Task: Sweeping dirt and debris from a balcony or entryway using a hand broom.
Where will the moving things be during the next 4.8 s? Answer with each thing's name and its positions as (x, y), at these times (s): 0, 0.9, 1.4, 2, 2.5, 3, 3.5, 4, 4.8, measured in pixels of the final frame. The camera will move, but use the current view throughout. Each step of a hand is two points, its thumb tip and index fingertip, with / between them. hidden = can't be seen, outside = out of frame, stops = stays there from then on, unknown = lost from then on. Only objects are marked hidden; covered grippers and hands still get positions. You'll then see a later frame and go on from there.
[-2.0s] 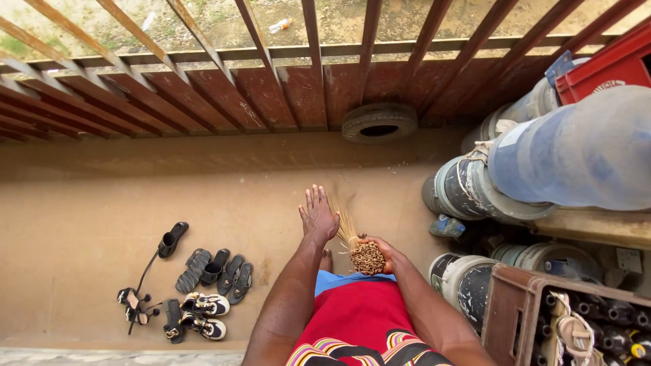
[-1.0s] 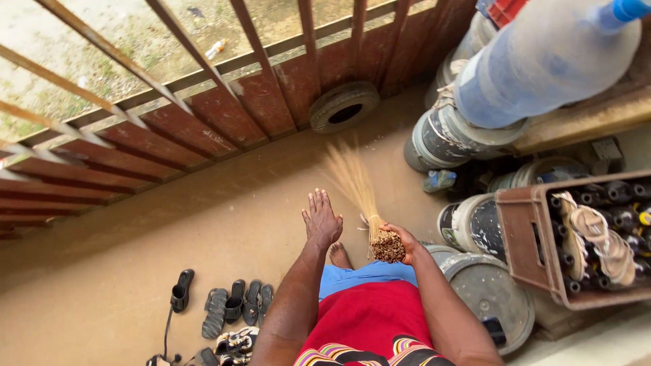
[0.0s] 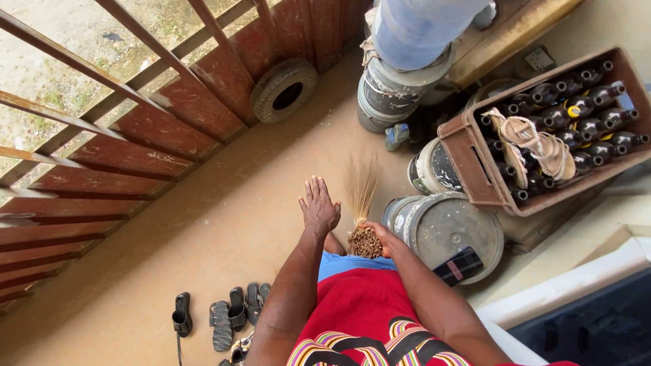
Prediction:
straw hand broom: (362, 219) (343, 244) (343, 233) (346, 232) (326, 255) (331, 253) (343, 236) (321, 256) (335, 252)
left hand: (339, 203)/(318, 178) (346, 206)/(329, 177) (334, 213)/(321, 181) (332, 217)/(320, 186) (328, 218)/(316, 186) (324, 219)/(312, 188) (323, 221)/(311, 190) stops
right hand: (361, 223)/(353, 232) (347, 244)/(340, 252) (342, 239)/(336, 234) (346, 239)/(339, 234) (332, 252)/(324, 255) (332, 255)/(322, 261) (344, 243)/(333, 246) (326, 255)/(318, 264) (338, 252)/(332, 260)

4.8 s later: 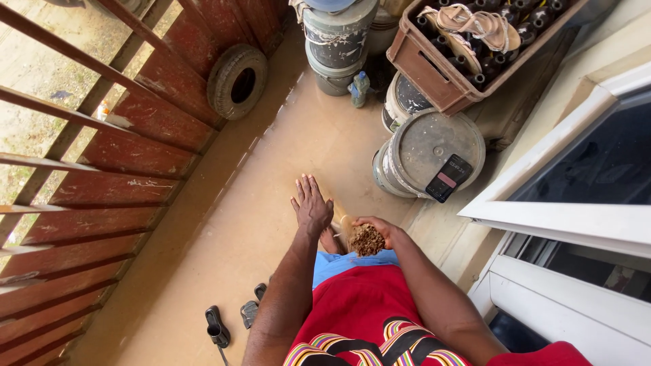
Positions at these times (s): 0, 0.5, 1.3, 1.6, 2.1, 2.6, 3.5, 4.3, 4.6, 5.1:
straw hand broom: (351, 226) (355, 228) (361, 224) (359, 202) (355, 225) (367, 193) (362, 203) (349, 212) (339, 217) (350, 197)
left hand: (331, 200)/(309, 176) (334, 199)/(310, 177) (336, 197)/(311, 176) (334, 197)/(310, 177) (330, 197)/(305, 178) (325, 199)/(301, 180) (321, 201)/(296, 182) (315, 200)/(288, 182) (311, 199)/(285, 181) (309, 195)/(282, 179)
right hand: (354, 225)/(350, 234) (358, 227)/(351, 236) (366, 222)/(358, 233) (370, 205)/(366, 210) (361, 223)/(357, 231) (368, 199)/(363, 199) (361, 205)/(353, 212) (352, 215)/(344, 227) (344, 216)/(342, 227) (356, 196)/(346, 204)

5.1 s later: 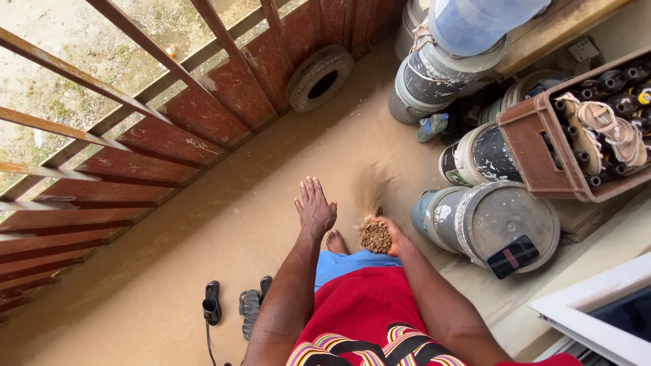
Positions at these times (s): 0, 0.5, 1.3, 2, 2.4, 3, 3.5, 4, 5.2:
straw hand broom: (370, 216) (379, 183) (375, 178) (373, 179) (370, 201) (377, 178) (371, 171) (349, 211) (342, 176)
left hand: (335, 202)/(313, 179) (335, 195)/(311, 173) (339, 187)/(314, 167) (339, 183)/(314, 164) (340, 177)/(314, 159) (341, 176)/(315, 156) (335, 178)/(309, 159) (328, 181)/(302, 162) (307, 189)/(279, 174)
right hand: (376, 217)/(364, 221) (388, 188)/(377, 197) (382, 186)/(371, 187) (382, 186)/(373, 187) (376, 202)/(370, 213) (381, 180)/(373, 191) (381, 177)/(375, 187) (351, 207)/(350, 217) (345, 181)/(340, 190)

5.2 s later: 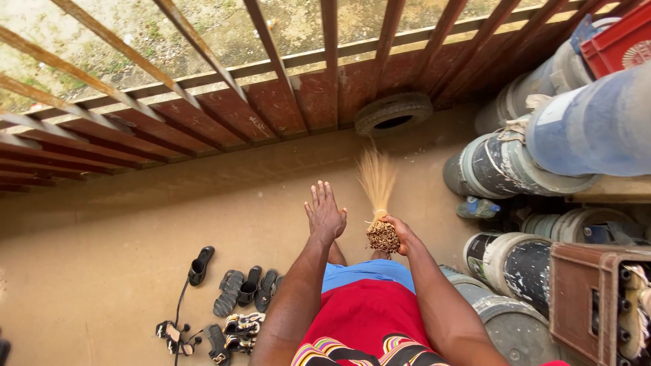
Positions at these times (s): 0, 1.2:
straw hand broom: (380, 210) (357, 237)
right hand: (381, 217)/(372, 222) (364, 235)/(361, 243)

